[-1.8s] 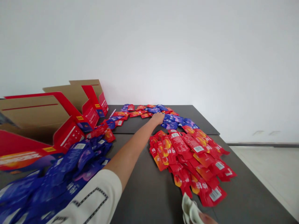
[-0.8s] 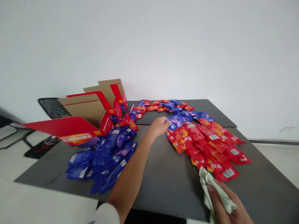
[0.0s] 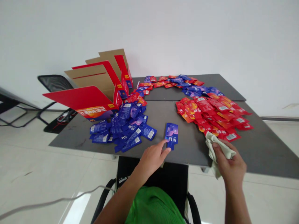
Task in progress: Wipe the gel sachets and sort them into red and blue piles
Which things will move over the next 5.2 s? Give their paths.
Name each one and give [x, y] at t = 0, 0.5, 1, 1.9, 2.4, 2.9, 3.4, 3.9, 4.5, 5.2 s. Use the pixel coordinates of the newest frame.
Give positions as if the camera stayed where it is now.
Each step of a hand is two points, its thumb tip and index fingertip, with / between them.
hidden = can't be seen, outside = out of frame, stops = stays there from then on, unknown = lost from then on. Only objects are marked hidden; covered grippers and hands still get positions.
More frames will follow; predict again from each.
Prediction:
white wiping cloth: [217, 150] [186, 136] [171, 119] [167, 136] [170, 116] [168, 126] [191, 134] [203, 148] [203, 147] [176, 127]
blue gel sachet: [171, 134] [171, 134] [172, 134] [172, 130] [172, 135] [172, 139] [172, 133] [172, 133] [176, 140] [176, 142]
left hand: [170, 149]/[169, 143] [177, 165]/[178, 155] [176, 165]/[177, 155] [176, 165]/[176, 155] [176, 165]/[176, 155] [176, 164]/[176, 155] [174, 135]/[173, 132] [177, 133]/[174, 125] [166, 150]/[178, 150] [175, 164]/[180, 158]
right hand: [214, 145]/[220, 141] [184, 140]/[183, 131] [175, 122]/[171, 116] [172, 139]/[165, 133] [172, 118]/[168, 112] [171, 131]/[167, 124] [191, 136]/[192, 127] [200, 146]/[204, 140] [200, 144]/[203, 139] [179, 131]/[173, 125]

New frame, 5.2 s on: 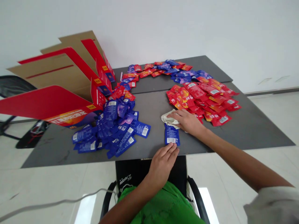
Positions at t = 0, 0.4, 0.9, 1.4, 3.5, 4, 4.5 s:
white wiping cloth: [170, 119] [170, 137] [175, 116] [201, 137] hidden hidden [201, 134]
blue gel sachet: [172, 134] [171, 125] [172, 132] [175, 129] [80, 136] hidden hidden
left hand: [174, 157]/[178, 150] [175, 155]/[178, 150] [181, 150]/[179, 148] [178, 132]/[168, 122] [67, 132]/[75, 135] [80, 134]/[86, 138] [102, 136]/[106, 144]
right hand: [174, 122]/[167, 117] [178, 140]/[168, 136] [178, 119]/[174, 109] [198, 137]/[200, 129] unknown

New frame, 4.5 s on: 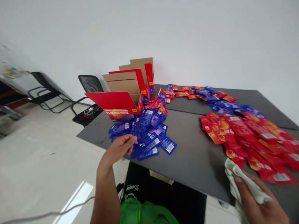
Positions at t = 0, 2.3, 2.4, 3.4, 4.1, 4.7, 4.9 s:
white wiping cloth: [241, 180] [236, 176] [237, 177] [238, 179] [216, 163] [201, 143] [194, 163]
blue gel sachet: hidden [238, 97] [237, 99] [194, 159] [193, 160] [193, 159] [193, 150]
left hand: [139, 137]/[137, 145] [231, 99]/[228, 103] [231, 102]/[229, 105] [196, 173]/[190, 154] [199, 203]/[204, 191] [199, 193]/[202, 188] [196, 192]/[200, 186]
right hand: [236, 180]/[241, 174] [238, 179]/[237, 171] [238, 179]/[237, 171] [237, 175]/[241, 170] [216, 169]/[216, 157] [204, 146]/[200, 136] [201, 170]/[191, 161]

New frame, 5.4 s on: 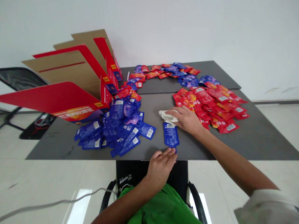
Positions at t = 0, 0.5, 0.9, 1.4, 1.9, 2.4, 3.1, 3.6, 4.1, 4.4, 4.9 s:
white wiping cloth: [168, 117] [166, 116] [170, 140] [184, 119] [204, 143] [205, 142] [183, 137] [173, 117] [170, 121] [171, 139] [181, 119]
blue gel sachet: [171, 135] [171, 135] [170, 128] [171, 134] [173, 131] [172, 132] [170, 139] [172, 137] [172, 138] [172, 130] [173, 137]
left hand: [176, 159]/[177, 156] [176, 159]/[177, 156] [175, 160]/[177, 156] [179, 154]/[178, 149] [180, 134]/[169, 125] [172, 130]/[169, 120] [176, 167]/[178, 155] [171, 162]/[175, 155] [171, 161]/[176, 156] [171, 161]/[176, 157] [177, 159]/[177, 153]
right hand: [171, 121]/[166, 114] [170, 121]/[164, 116] [177, 144]/[168, 139] [184, 121]/[183, 111] [203, 142]/[204, 135] [204, 140]/[206, 133] [184, 140]/[182, 131] [176, 120]/[171, 113] [174, 126]/[169, 119] [179, 142]/[169, 134] [183, 122]/[179, 113]

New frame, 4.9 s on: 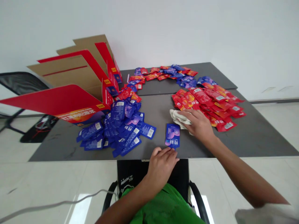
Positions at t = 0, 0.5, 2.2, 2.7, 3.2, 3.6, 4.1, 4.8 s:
white wiping cloth: [180, 118] [202, 138] hidden hidden [203, 136] [203, 140] [199, 137] hidden
blue gel sachet: [173, 136] [174, 131] [90, 132] hidden hidden hidden hidden hidden
left hand: [177, 157]/[177, 152] [185, 142]/[172, 131] [82, 126]/[85, 135] [90, 131]/[98, 135] [167, 145]/[163, 155] [206, 111]/[200, 123] [195, 87]/[193, 83] [184, 90]/[185, 84]
right hand: [182, 121]/[178, 112] [199, 136]/[201, 127] unknown

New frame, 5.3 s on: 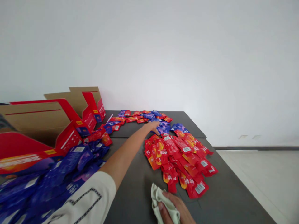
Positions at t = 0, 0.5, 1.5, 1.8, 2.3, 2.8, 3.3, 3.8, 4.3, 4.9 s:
white wiping cloth: hidden [165, 209] [167, 211] [167, 208] [131, 203] [131, 194] [136, 169] [135, 185] [162, 210] outside
blue gel sachet: hidden hidden [133, 205] [132, 205] [136, 189] [134, 212] [136, 201] [136, 208] [135, 202] [135, 205]

